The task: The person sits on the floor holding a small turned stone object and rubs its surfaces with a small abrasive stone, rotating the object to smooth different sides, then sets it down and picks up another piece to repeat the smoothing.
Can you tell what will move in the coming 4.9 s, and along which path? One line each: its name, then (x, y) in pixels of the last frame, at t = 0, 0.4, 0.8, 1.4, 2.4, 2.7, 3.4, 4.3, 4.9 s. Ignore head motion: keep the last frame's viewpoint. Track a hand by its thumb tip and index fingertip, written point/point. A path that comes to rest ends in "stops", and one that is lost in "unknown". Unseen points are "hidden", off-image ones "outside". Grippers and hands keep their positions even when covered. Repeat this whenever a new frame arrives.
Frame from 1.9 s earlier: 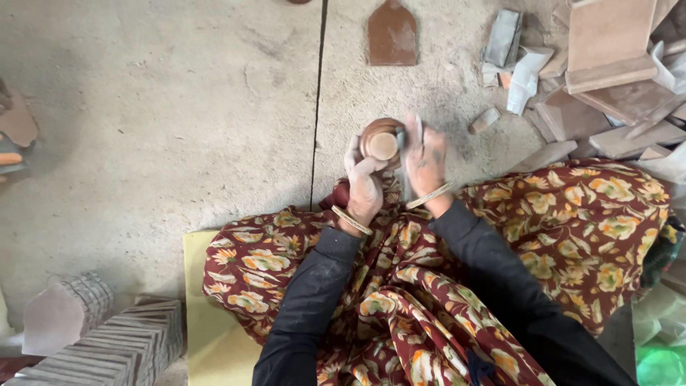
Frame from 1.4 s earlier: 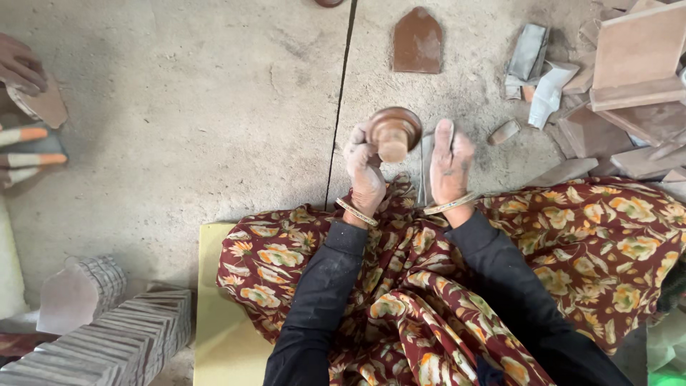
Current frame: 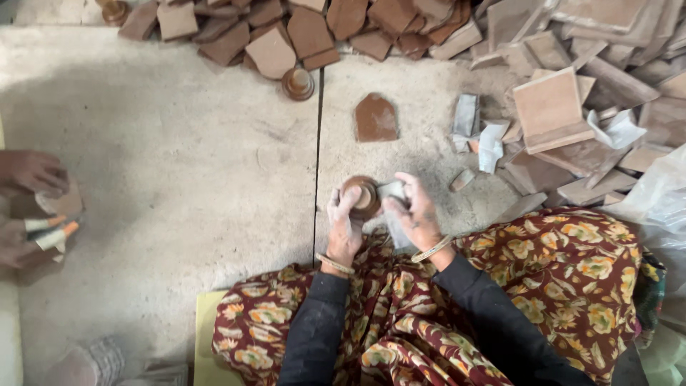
dusty brown turned stone knob: (360, 197) (358, 196) (371, 203) (384, 226) (391, 233) (380, 213) (375, 219) stops
folded gray abrasive piece: (394, 209) (392, 211) (403, 204) hidden hidden (404, 199) (378, 199) hidden hidden
left hand: (354, 192)/(356, 180) (359, 198)/(356, 178) (381, 213)/(373, 186) (394, 244)/(395, 211) (407, 256)/(408, 228) (399, 236)/(394, 199) (391, 227)/(386, 203) (379, 233)/(373, 204) (392, 218)/(383, 199)
right hand: (388, 197)/(399, 173) (385, 198)/(392, 189) (395, 190)/(400, 186) (389, 211)/(390, 206) (392, 216)/(386, 203) (390, 202)/(399, 193) (372, 201)/(383, 197) (363, 197)/(371, 201) (367, 203)/(369, 201)

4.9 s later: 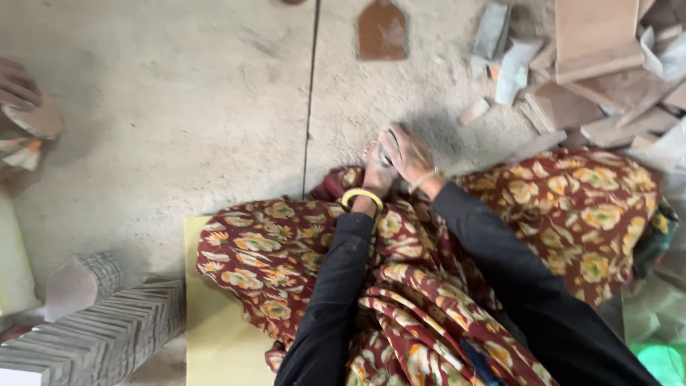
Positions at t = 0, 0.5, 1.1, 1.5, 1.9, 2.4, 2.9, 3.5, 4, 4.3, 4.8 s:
dusty brown turned stone knob: (390, 161) (400, 147) (393, 153) (395, 156) (388, 169) (385, 169) (386, 172) (387, 164) (388, 166) (393, 161) (381, 172)
left hand: (410, 155)/(402, 133) (426, 152)/(400, 112) (414, 155)/(399, 126) (401, 173)/(396, 138) (405, 172)/(392, 135) (399, 164)/(392, 145) (388, 175)/(383, 168) (389, 165)/(383, 153) (388, 162)/(388, 154) (395, 159)/(392, 147) (392, 171)/(389, 154)
right hand: (383, 136)/(386, 134) (395, 127)/(398, 124) (387, 135)/(396, 134) (390, 120)/(398, 131) (378, 138)/(380, 140) (377, 145)/(382, 142) (374, 149)/(382, 148) (378, 131)/(384, 133) (382, 134)/(393, 132) (392, 122)/(394, 130) (372, 154)/(385, 154)

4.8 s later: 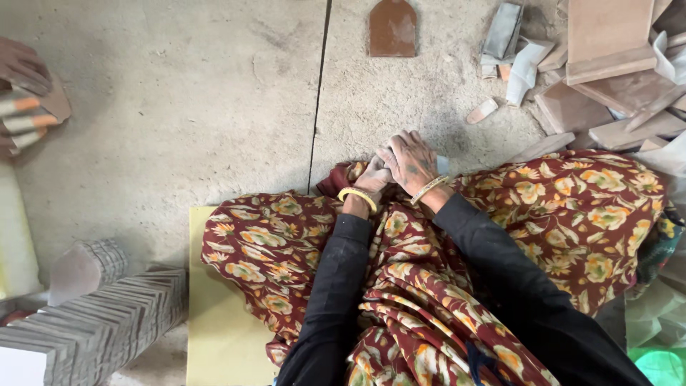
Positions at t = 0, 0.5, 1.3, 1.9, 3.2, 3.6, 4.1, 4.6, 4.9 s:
dusty brown turned stone knob: (388, 168) (403, 165) (403, 160) (409, 161) (409, 165) (394, 173) (404, 172) (415, 171) (421, 170)
folded gray abrasive piece: (439, 165) hidden hidden hidden hidden (446, 153) (455, 155) (455, 154) hidden
left hand: (400, 167)/(397, 150) (420, 179)/(410, 141) (410, 176)/(407, 132) (418, 178)/(418, 150) (424, 159)/(420, 135) (409, 159)/(412, 138) (418, 169)/(419, 141) (427, 172)/(425, 144) (429, 171)/(424, 145)
right hand: (381, 150)/(394, 150) (396, 129)/(399, 145) (398, 122)/(398, 138) (396, 117)/(411, 128) (392, 131)/(389, 111) (376, 159)/(372, 131) (385, 144)/(388, 114) (394, 137)/(389, 111) (397, 116)/(394, 98)

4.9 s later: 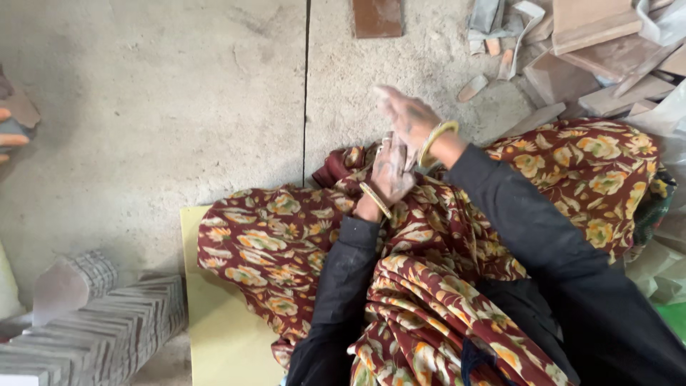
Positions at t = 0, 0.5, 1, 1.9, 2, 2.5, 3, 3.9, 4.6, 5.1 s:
dusty brown turned stone knob: (406, 157) (404, 154) (389, 162) (379, 143) (379, 142) (365, 139) (375, 162) (380, 150) (388, 109) (381, 109)
folded gray abrasive piece: hidden hidden hidden hidden hidden hidden hidden hidden (418, 114) (398, 131)
glossy brown turned stone knob: hidden hidden hidden outside outside outside outside (147, 32) stops
left hand: (414, 157)/(408, 131) (408, 162)/(401, 127) (402, 164)/(399, 129) (386, 156)/(381, 129) (383, 157)/(375, 127) (357, 144)/(344, 115) outside (237, 84)/(201, 66) (370, 105)/(378, 98) (379, 90)/(382, 93)
right hand: (380, 102)/(375, 84) (378, 104)/(370, 91) (370, 127)/(361, 105) (387, 113)/(383, 118) (386, 113)/(380, 118) (381, 118)/(375, 125) (390, 136)/(381, 144) (393, 123)/(384, 133) (450, 45)/(403, 51) (378, 70)/(373, 42)

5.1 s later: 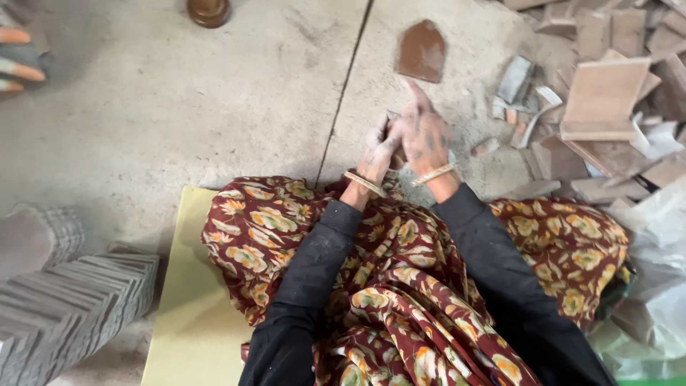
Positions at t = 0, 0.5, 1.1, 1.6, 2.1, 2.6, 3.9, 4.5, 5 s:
dusty brown turned stone knob: (398, 142) (382, 139) (398, 134) (402, 174) (406, 173) (411, 171) hidden hidden hidden
folded gray abrasive piece: (412, 166) hidden hidden (447, 137) (445, 137) (455, 140) (429, 154) (430, 140) (433, 149)
left hand: (401, 124)/(402, 127) (367, 115)/(374, 119) (387, 126)/(389, 124) (412, 182)/(417, 163) (424, 176)/(429, 139) (427, 188)/(433, 145) (406, 175)/(404, 152) (412, 167)/(415, 152) (404, 184)/(413, 152)
right hand: (411, 107)/(410, 80) (403, 126)/(409, 88) (449, 104)/(435, 59) (381, 151)/(368, 103) (377, 155)/(370, 100) (391, 128)/(381, 115) (365, 134)/(367, 138) (365, 140)/(354, 129) (364, 139)/(355, 135)

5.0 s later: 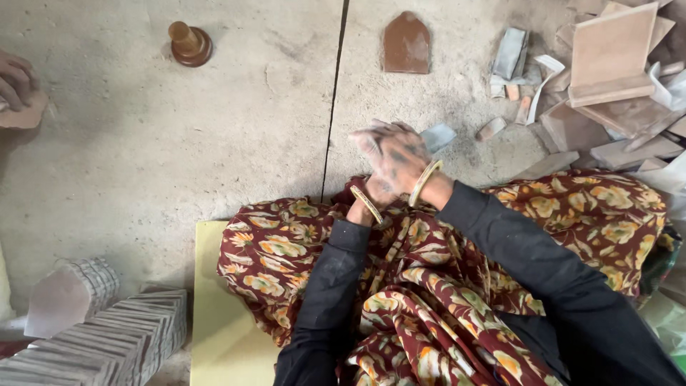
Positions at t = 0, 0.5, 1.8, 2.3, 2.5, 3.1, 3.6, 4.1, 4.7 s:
dusty brown turned stone knob: hidden (399, 164) (395, 168) (364, 150) (369, 153) (372, 163) (373, 160) (373, 153) (375, 159)
folded gray abrasive piece: (435, 138) (435, 134) (422, 170) (411, 170) (396, 175) (397, 183) (397, 181) (392, 179) (400, 183)
left hand: (414, 178)/(418, 143) (409, 186)/(414, 142) (392, 144)/(402, 138) (346, 151)/(358, 127) (369, 174)/(366, 134) (377, 183)/(366, 146) (378, 179)/(366, 145) (380, 168)/(364, 138) (377, 173)/(373, 144)
right hand: (362, 142)/(355, 138) (368, 121)/(362, 120) (403, 134)/(402, 123) (410, 159)/(416, 159) (395, 162)/(399, 160) (392, 167)/(396, 158) (391, 166)/(396, 162) stops

